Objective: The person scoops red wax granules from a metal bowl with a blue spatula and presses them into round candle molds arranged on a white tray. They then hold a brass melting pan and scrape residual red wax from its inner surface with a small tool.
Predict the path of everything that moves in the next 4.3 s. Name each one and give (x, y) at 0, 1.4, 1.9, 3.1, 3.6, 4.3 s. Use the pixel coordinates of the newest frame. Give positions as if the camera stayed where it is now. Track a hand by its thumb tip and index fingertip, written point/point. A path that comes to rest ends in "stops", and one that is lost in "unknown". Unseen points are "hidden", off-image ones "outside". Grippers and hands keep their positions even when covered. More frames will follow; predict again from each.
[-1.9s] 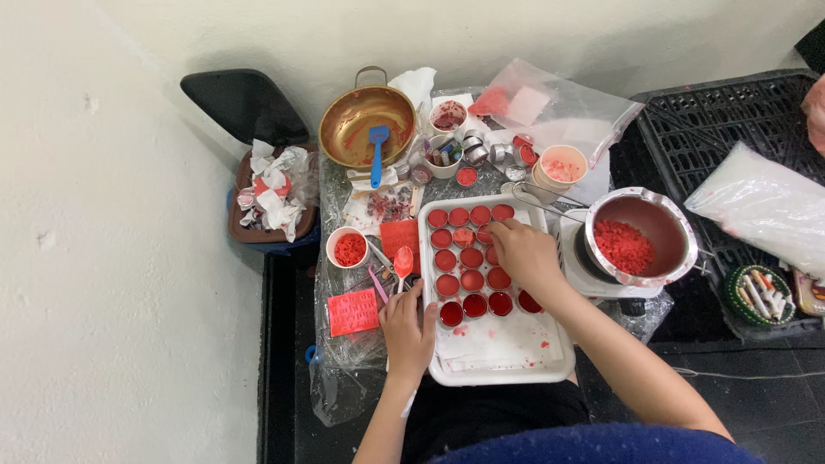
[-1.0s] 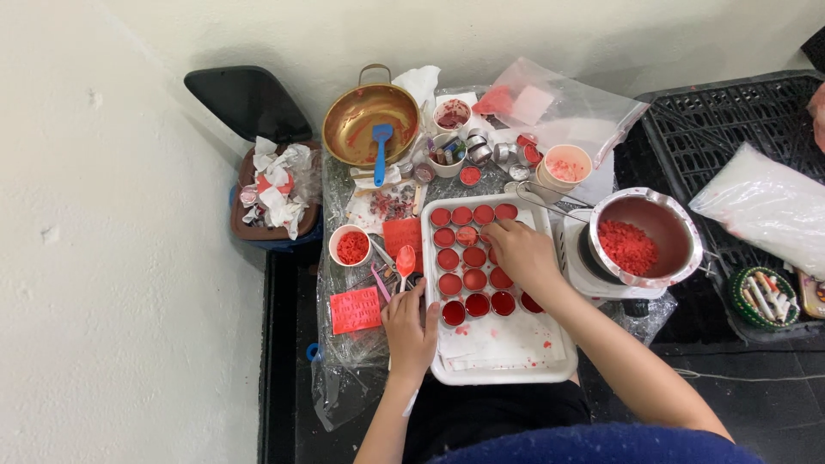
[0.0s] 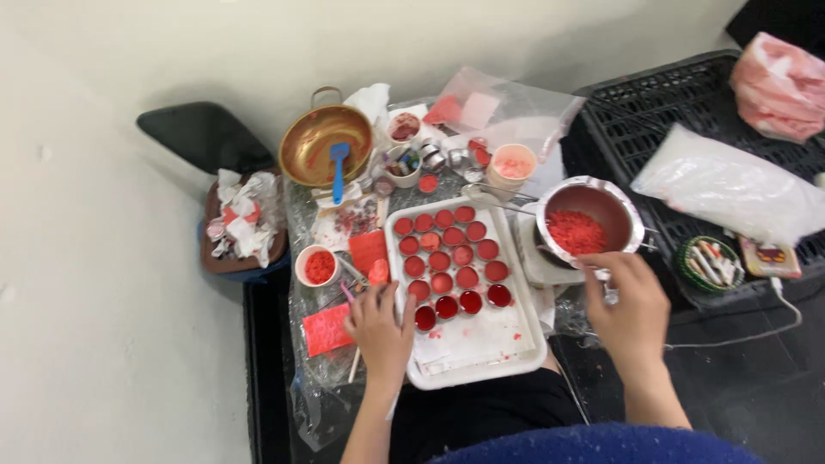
left hand: (413, 300)/(395, 285) (573, 223)/(550, 224) (552, 257)/(552, 232) (419, 306)/(403, 292) (430, 313)/(418, 299) (435, 316)/(423, 299)
right hand: (587, 270)/(585, 256) (639, 259)/(641, 246) (584, 267)/(582, 254) (594, 292)/(611, 290) (606, 293)/(603, 292) (590, 298)/(608, 294)

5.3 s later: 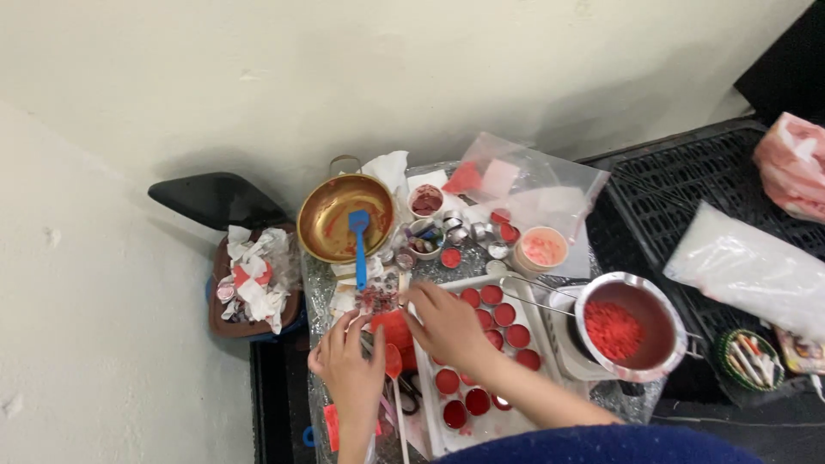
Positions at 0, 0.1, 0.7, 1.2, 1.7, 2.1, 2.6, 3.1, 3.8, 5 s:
blue silicone spatula: (360, 249) (360, 249) (363, 232) (408, 214) (734, 339) (733, 321) (719, 330) (723, 343) (705, 346) (696, 321)
steel melting pot with red wax granules: (630, 326) (630, 326) (630, 326) (630, 326) (630, 326) (649, 306) (638, 305) (631, 305) stops
left hand: (381, 329)/(364, 316) (375, 323)/(356, 308) (367, 289)/(351, 266) (367, 275)/(350, 262) (547, 299)/(529, 255) (569, 315)/(555, 280) (572, 343)/(559, 311) (568, 352)/(549, 318) stops
right hand: (408, 315)/(406, 293) (381, 283)/(367, 258) (373, 264)/(367, 245) (429, 231)/(428, 222) (804, 362)/(772, 363) (763, 320)/(747, 323) (747, 331)/(733, 331) (740, 332)/(730, 340) (706, 332)/(693, 342) (710, 303)/(687, 319)

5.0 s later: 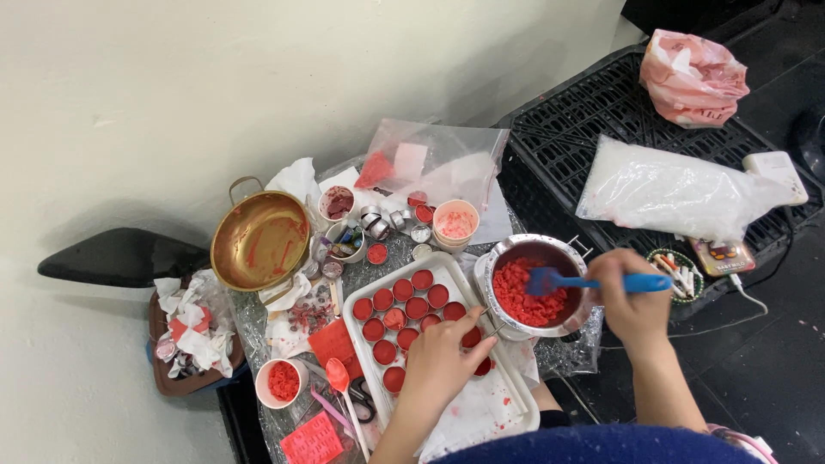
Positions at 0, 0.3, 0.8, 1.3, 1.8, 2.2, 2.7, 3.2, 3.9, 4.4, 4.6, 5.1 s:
blue silicone spatula: (590, 282) (584, 283) (597, 280) (597, 286) (627, 283) (621, 296) (587, 300) (593, 299) (586, 246) (561, 264) (564, 252) (605, 286)
right hand: (607, 257)/(592, 277) (604, 257)/(589, 275) (612, 254)/(594, 276) (609, 259)/(595, 281) (659, 261)/(639, 277) (643, 266)/(624, 285) (597, 273)/(586, 290) (594, 272)/(589, 287) (598, 238)/(594, 234) (563, 252)/(562, 267) (569, 255)/(564, 255) (600, 259)/(597, 276)

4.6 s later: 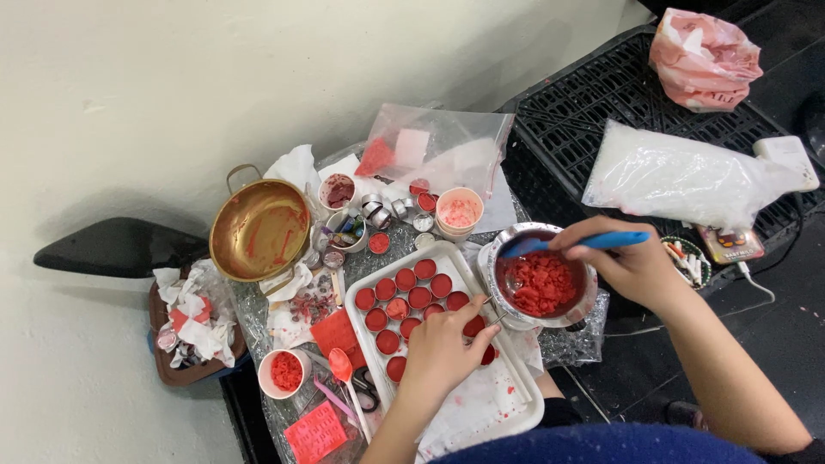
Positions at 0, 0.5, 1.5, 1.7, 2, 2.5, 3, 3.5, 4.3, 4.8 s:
blue silicone spatula: (567, 244) (608, 278) (586, 279) (594, 264) (594, 269) (582, 278) (585, 260) (587, 274) (575, 270) (581, 261)
right hand: (573, 247)/(568, 247) (604, 251)/(601, 268) (587, 261)/(581, 272) (593, 247)/(585, 264) (589, 254)/(584, 270) (584, 254)/(577, 272) (579, 241)/(573, 260) (585, 243)/(575, 263) (576, 251)/(567, 264) (572, 248)/(570, 265)

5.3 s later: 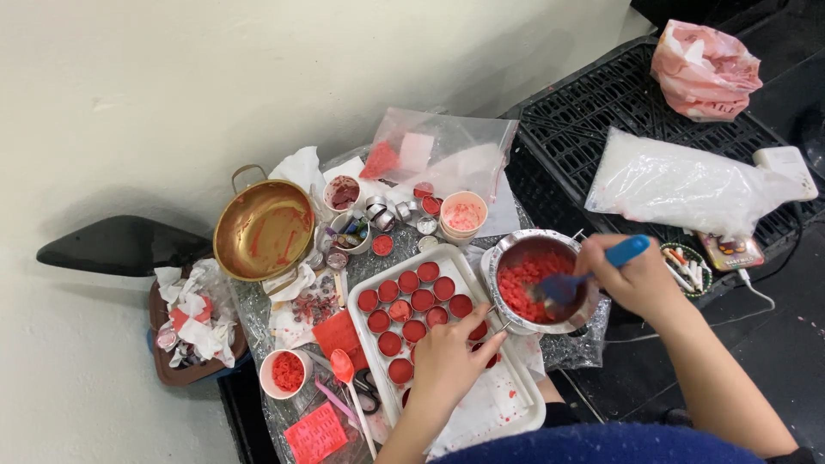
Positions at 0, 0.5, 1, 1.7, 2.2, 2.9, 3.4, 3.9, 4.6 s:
blue silicone spatula: (586, 275) (578, 280) (593, 263) (580, 275) (593, 261) (579, 274) (586, 263) (622, 275) (564, 297)
right hand: (583, 249)/(576, 272) (575, 261)/(570, 277) (584, 242)/(576, 261) (577, 257)/(570, 273) (584, 245)/(576, 263) (580, 252)/(573, 272) (584, 247)/(572, 267) (613, 259)/(607, 262) (558, 298)/(557, 306)

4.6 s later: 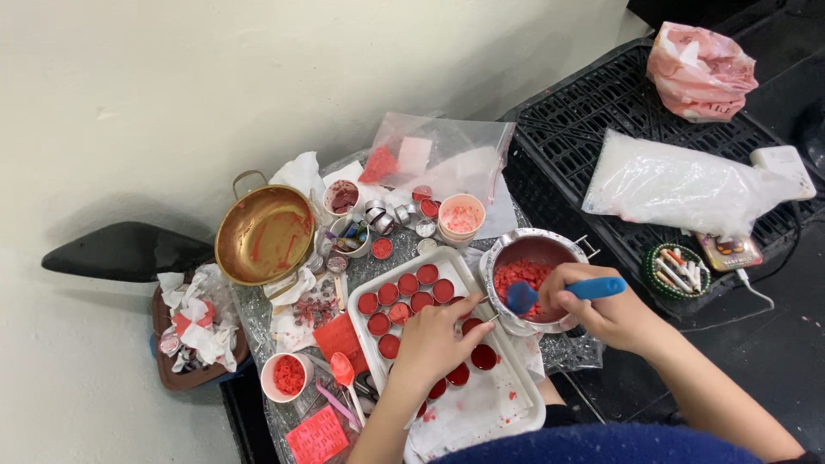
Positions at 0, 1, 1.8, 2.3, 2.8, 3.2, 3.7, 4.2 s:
blue silicone spatula: (559, 294) (601, 271) (590, 274) (599, 268) (584, 286) (598, 282) (593, 290) (595, 276)
right hand: (553, 295)/(553, 303) (586, 253)/(587, 266) (582, 255)/(573, 271) (586, 251)/(579, 270) (567, 270)/(568, 278) (578, 277)/(582, 279) (569, 275)/(568, 292) (571, 262)/(569, 276)

